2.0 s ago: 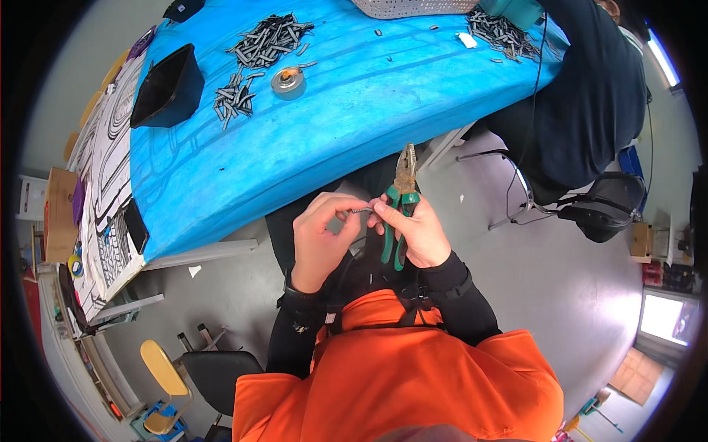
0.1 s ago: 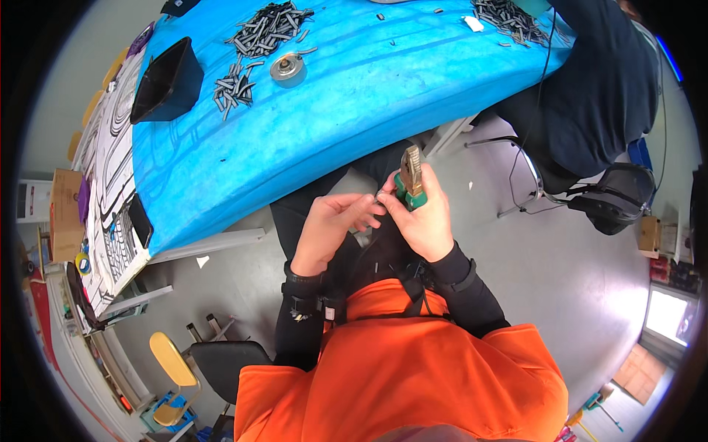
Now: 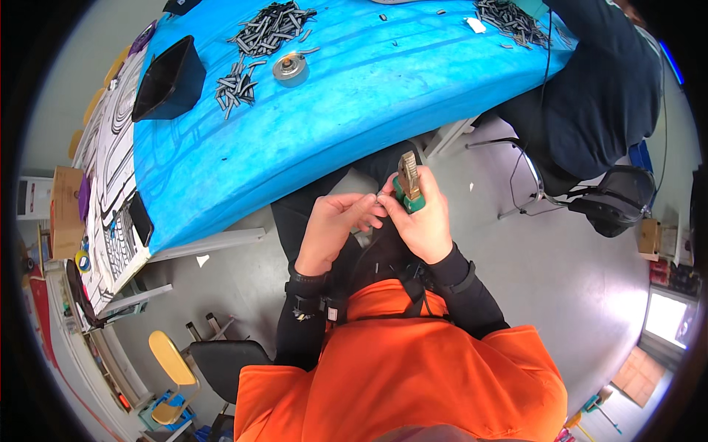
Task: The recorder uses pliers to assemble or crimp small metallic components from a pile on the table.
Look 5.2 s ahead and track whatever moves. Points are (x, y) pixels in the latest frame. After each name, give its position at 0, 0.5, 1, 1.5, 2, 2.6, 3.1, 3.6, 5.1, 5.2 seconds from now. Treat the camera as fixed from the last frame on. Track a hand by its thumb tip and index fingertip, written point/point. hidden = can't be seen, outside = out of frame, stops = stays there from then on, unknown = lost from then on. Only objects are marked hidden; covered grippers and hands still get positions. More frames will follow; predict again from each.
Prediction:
green-handled pliers: (410, 191) (415, 177) (420, 173) (422, 175) (409, 170) (392, 165) (391, 164) (390, 170) (390, 192) (390, 193)
small gray cord piece: (377, 198) (378, 193) (380, 192) (378, 191) (370, 187) (359, 181) (358, 181) (360, 188) (215, 127) (217, 131)
left hand: (372, 198)/(381, 203) (372, 197)/(373, 194) (377, 199)/(375, 192) (375, 197)/(376, 192) (368, 195)/(366, 191) (355, 183)/(353, 183) (350, 182)/(349, 181) (355, 187)/(353, 188) (211, 134)/(211, 132) (213, 137)/(212, 134)
right hand: (385, 196)/(399, 181) (389, 192)/(398, 182) (388, 191)/(400, 178) (389, 195)/(399, 179) (381, 184)/(394, 173) (369, 180)/(383, 165) (370, 178)/(384, 166) (373, 184)/(384, 170) (396, 198)/(399, 188) (394, 199)/(399, 189)

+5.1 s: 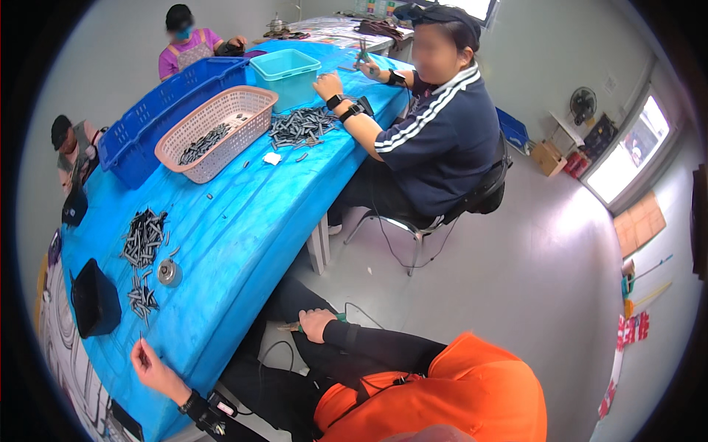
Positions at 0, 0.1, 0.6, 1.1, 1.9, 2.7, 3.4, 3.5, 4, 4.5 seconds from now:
green-handled pliers: (301, 326) (302, 327) (307, 324) (303, 325) (314, 309) (303, 321) (301, 323) (310, 312) (308, 318) (302, 321)
small gray cord piece: (142, 336) (144, 339) (147, 334) (147, 334) (143, 335) (145, 333) (144, 339) (150, 322) (173, 389) (221, 431)
left hand: (141, 342)/(140, 341) (144, 344)/(142, 342) (146, 343)/(145, 340) (145, 341)/(145, 340) (143, 342)/(143, 340) (145, 340)/(145, 339) (145, 344)/(144, 343) (151, 330)/(149, 329) (159, 381)/(164, 377) (232, 422)/(220, 416)
right hand: (309, 328)/(307, 318) (308, 330)/(307, 319) (317, 325)/(313, 316) (313, 326)/(310, 317) (320, 313)/(322, 305) (310, 322)/(310, 315) (309, 325)/(308, 315) (318, 317)/(319, 306) (315, 320)/(314, 311) (311, 323)/(310, 314)

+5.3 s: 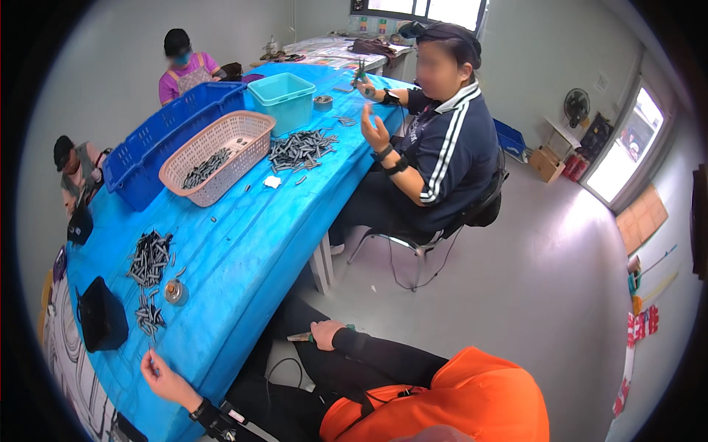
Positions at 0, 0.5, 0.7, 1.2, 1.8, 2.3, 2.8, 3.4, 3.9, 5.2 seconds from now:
green-handled pliers: (311, 336) (312, 335) (313, 334) (325, 331) (325, 333) (324, 334) (325, 334) (289, 332) (290, 333) (358, 258)
small gray cord piece: (150, 348) (154, 345) (154, 343) (172, 324) (166, 296) (169, 289) (172, 288) (248, 326) (254, 324) hidden
left hand: (150, 353)/(149, 353) (153, 349)/(153, 349) (154, 348)/(154, 347) (171, 329)/(169, 329) (164, 300)/(166, 300) (166, 291)/(167, 291) (170, 289)/(168, 290) (242, 331)/(244, 330) (252, 329)/(251, 325) outside
right hand: (319, 339)/(318, 330) (319, 337)/(318, 329) (320, 337)/(320, 329) (333, 334)/(332, 322) (332, 334)/(331, 326) (332, 335)/(332, 327) (334, 334)/(332, 327) (285, 345)/(289, 335) (284, 347)/(292, 342) (345, 265)/(342, 254)

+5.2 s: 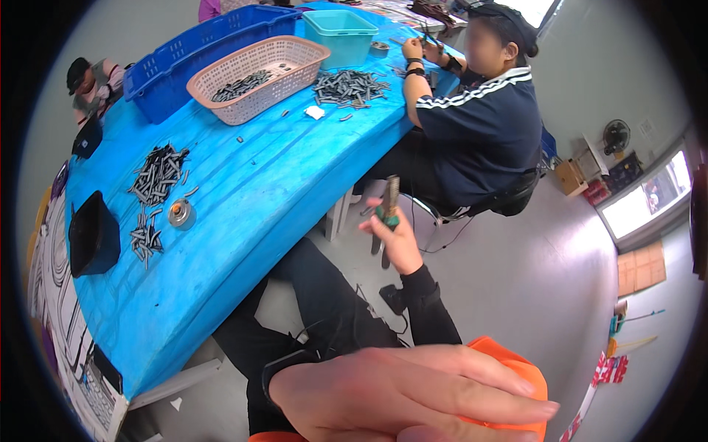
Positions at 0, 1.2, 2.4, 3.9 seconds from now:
green-handled pliers: (388, 212) (327, 299) (317, 270) (324, 266)
small gray cord piece: hidden (151, 266) (268, 294) (294, 295)
left hand: outside (150, 271)/(137, 266) (262, 301)/(261, 291) (294, 298)/(285, 291)
right hand: (374, 216)/(372, 204) (331, 305)/(335, 294) (302, 288)/(305, 284) (299, 290)/(304, 275)

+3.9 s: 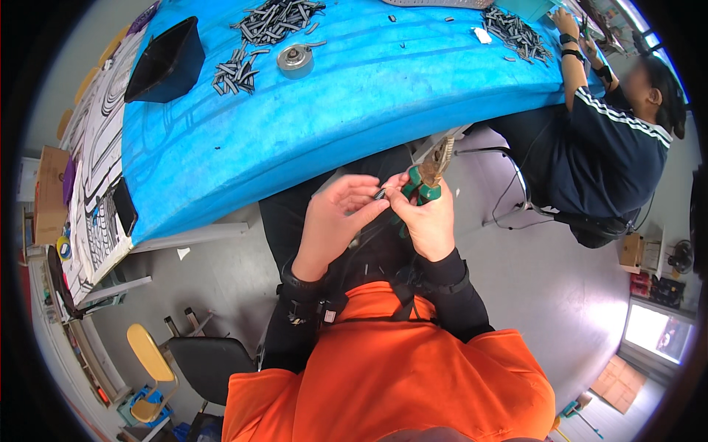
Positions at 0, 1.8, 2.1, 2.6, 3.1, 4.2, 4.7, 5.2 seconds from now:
green-handled pliers: (427, 181) (412, 191) (386, 184) (382, 186) (406, 179) (427, 192) stops
small gray cord piece: (381, 193) (283, 59) (343, 145) (362, 157) (377, 133) hidden hidden hidden
left hand: (380, 197)/(374, 185) (276, 60)/(271, 62) (337, 149)/(338, 146) (356, 160)/(354, 156) (370, 138)/(371, 137) (285, 431)/(353, 422) (222, 89)/(212, 80) (212, 76)/(210, 79)
right hand: (389, 191)/(402, 179) (403, 210)/(399, 187) (379, 200)/(381, 180) (369, 197)/(379, 191) (391, 186)/(400, 181) (409, 198)/(411, 199) (417, 193)/(419, 193) (415, 197)/(416, 196)

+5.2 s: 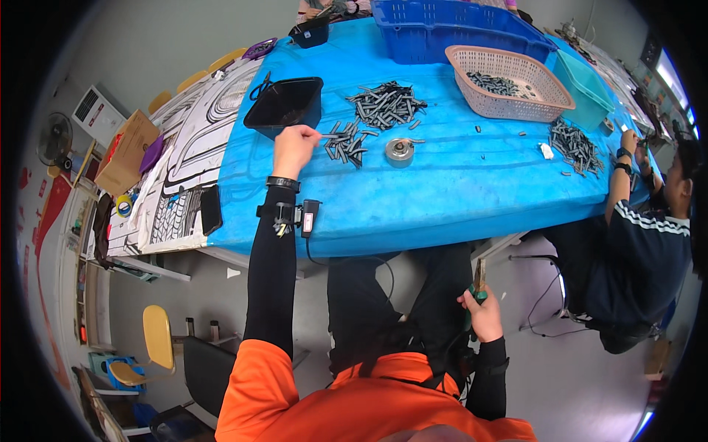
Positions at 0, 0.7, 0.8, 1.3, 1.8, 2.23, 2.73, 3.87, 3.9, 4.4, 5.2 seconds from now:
green-handled pliers: (479, 288) (476, 272) (477, 276) (463, 279) (468, 282) (470, 284) (470, 282) (465, 288) (465, 288) (443, 270) (471, 274)
small gray cord piece: (329, 136) (428, 281) (429, 286) (424, 295) (427, 289) (429, 290) (428, 286) (392, 146) (392, 146) (437, 233) (465, 219)
left hand: (322, 135)/(319, 136) (414, 278)/(415, 276) (419, 283)/(419, 280) (420, 291)/(415, 284) (418, 294)/(420, 286) (419, 292)/(421, 286) (420, 288)/(419, 283) (384, 146)/(380, 146) (384, 147)/(380, 146) (432, 233)/(434, 234) (458, 221)/(459, 221)
right hand: (466, 291)/(468, 290) (440, 286)/(453, 275) (440, 290)/(453, 279) (426, 298)/(441, 282) (431, 293)/(446, 281) (433, 295)/(447, 283) (436, 289)/(448, 280) (454, 299)/(456, 292) (453, 299)/(456, 292) (429, 277)/(437, 272) (458, 277)/(458, 272)

